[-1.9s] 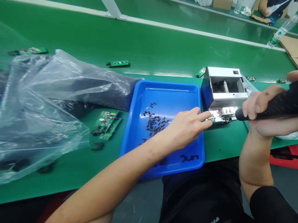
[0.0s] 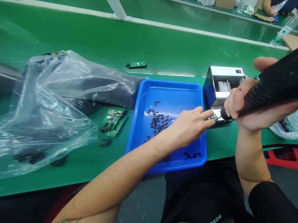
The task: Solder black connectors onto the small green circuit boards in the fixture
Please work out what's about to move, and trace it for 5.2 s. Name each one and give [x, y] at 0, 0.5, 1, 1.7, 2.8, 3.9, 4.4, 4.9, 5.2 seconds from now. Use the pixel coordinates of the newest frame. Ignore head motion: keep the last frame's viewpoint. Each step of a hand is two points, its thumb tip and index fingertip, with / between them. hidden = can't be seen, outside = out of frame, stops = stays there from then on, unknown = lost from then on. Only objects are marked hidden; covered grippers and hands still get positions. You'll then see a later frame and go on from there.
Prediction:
black electric screwdriver: hidden hidden [282, 102] [271, 98] [271, 98] [271, 98] [271, 98] [268, 101] [285, 133]
small green circuit board: [213, 117] [214, 118] [198, 79] [196, 69] stops
small green circuit board: [136, 64] [136, 64] [136, 64] [140, 61] [177, 79] [203, 109] [212, 111] [214, 115] [215, 115]
small black plastic connector: hidden hidden hidden [198, 131] [195, 119] [213, 118] [215, 118] hidden hidden
left hand: [203, 124]/[208, 125] [203, 124]/[208, 125] [187, 81]/[187, 83] [168, 68]/[163, 62] [194, 99]/[197, 96] [207, 116]/[210, 120] [204, 121]/[208, 124] [198, 121]/[207, 123] [198, 121]/[207, 123]

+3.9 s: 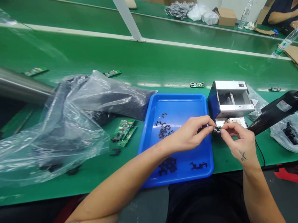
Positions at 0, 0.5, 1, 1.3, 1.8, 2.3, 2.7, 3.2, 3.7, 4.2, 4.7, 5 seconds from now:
black electric screwdriver: [275, 112] [275, 112] [272, 118] [290, 155] [284, 122] [277, 131] [280, 128] [280, 132] [274, 109] [270, 90] [284, 98] [296, 118]
small green circuit board: [210, 128] [217, 127] stops
left hand: [213, 129]/[215, 131] [209, 132]/[214, 134] [204, 132]/[212, 134] [204, 131]/[212, 133] [205, 132]/[212, 134] [206, 132]/[212, 134] stops
right hand: [223, 130]/[221, 131] [225, 134]/[219, 132] [272, 128]/[258, 115] outside outside/[284, 95] outside/[277, 98] outside/[285, 102] outside/[278, 101] unknown

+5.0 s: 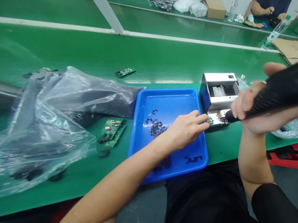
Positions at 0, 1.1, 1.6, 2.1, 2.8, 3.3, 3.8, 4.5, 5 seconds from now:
black electric screwdriver: [270, 94] [268, 108] [269, 108] [270, 108] [270, 112] [267, 112] [254, 94] [252, 97] [269, 120]
small green circuit board: [210, 121] [210, 121] [210, 120] [209, 120] [209, 120] [209, 121] [209, 120] [210, 121] [198, 109]
left hand: [200, 127]/[205, 127] [198, 127]/[204, 127] [198, 127]/[205, 127] [198, 127]/[204, 127] [197, 127]/[204, 128] [198, 127]/[204, 128] [201, 127]/[205, 128] [202, 128]/[205, 129] [196, 112]/[200, 112]

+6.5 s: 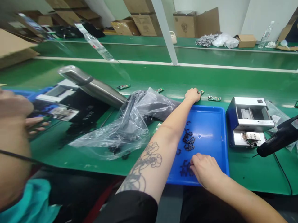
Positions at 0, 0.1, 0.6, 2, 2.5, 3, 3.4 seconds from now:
black electric screwdriver: [279, 138] [279, 138] [279, 138] [279, 138] [279, 138] [279, 138] outside
small green circuit board: [200, 93] [202, 93] [215, 106] [231, 136] [234, 138] [235, 138] [236, 138]
small black plastic connector: [191, 165] [192, 165] [223, 157] [237, 141] [236, 141] hidden hidden
left hand: [201, 94]/[198, 92] [203, 94]/[199, 92] [213, 110]/[216, 104] [231, 140]/[233, 141] [230, 139]/[233, 143] [224, 142]/[229, 145] [227, 142]/[230, 144]
right hand: [194, 166]/[191, 166] [194, 167]/[190, 163] [224, 160]/[218, 158] [241, 142]/[239, 144] [241, 143]/[237, 141] [271, 151]/[284, 140] outside

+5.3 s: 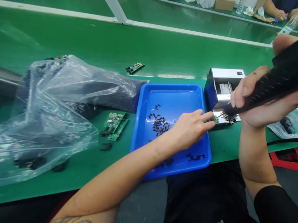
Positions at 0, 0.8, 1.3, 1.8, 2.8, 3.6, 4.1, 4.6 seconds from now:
black electric screwdriver: [267, 84] [266, 77] [272, 100] [276, 119] hidden [260, 105] [258, 131] [273, 100]
small green circuit board: [215, 119] [215, 119] [215, 119] [215, 119] [214, 119] [214, 119] [197, 98] [187, 71]
small green circuit board: [135, 68] [135, 68] [135, 68] [135, 68] [135, 68] [135, 68] [135, 68] [161, 70]
left hand: [205, 126]/[210, 126] [206, 126]/[211, 126] [207, 126]/[210, 126] [207, 126]/[210, 126] [207, 126]/[210, 126] [205, 126]/[210, 127] [197, 98]/[199, 99] [181, 71]/[183, 72]

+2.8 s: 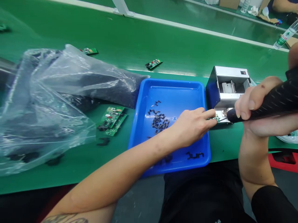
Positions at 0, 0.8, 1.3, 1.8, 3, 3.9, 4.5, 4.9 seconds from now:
black electric screwdriver: hidden [270, 103] [260, 131] [277, 101] stops
small green circuit board: [216, 118] [216, 117] [199, 96] [190, 68] stops
small green circuit board: [154, 64] [154, 64] [154, 64] [164, 68] [201, 88] [221, 117] [221, 113] [220, 116]
small black plastic connector: hidden hidden hidden hidden [205, 142] [221, 125] [218, 120] hidden
left hand: [208, 124]/[210, 125] [206, 125]/[210, 126] [199, 96]/[200, 97] [183, 68]/[185, 69] [197, 92]/[199, 91] [213, 125]/[214, 126] [210, 121]/[213, 125] [201, 124]/[208, 128]

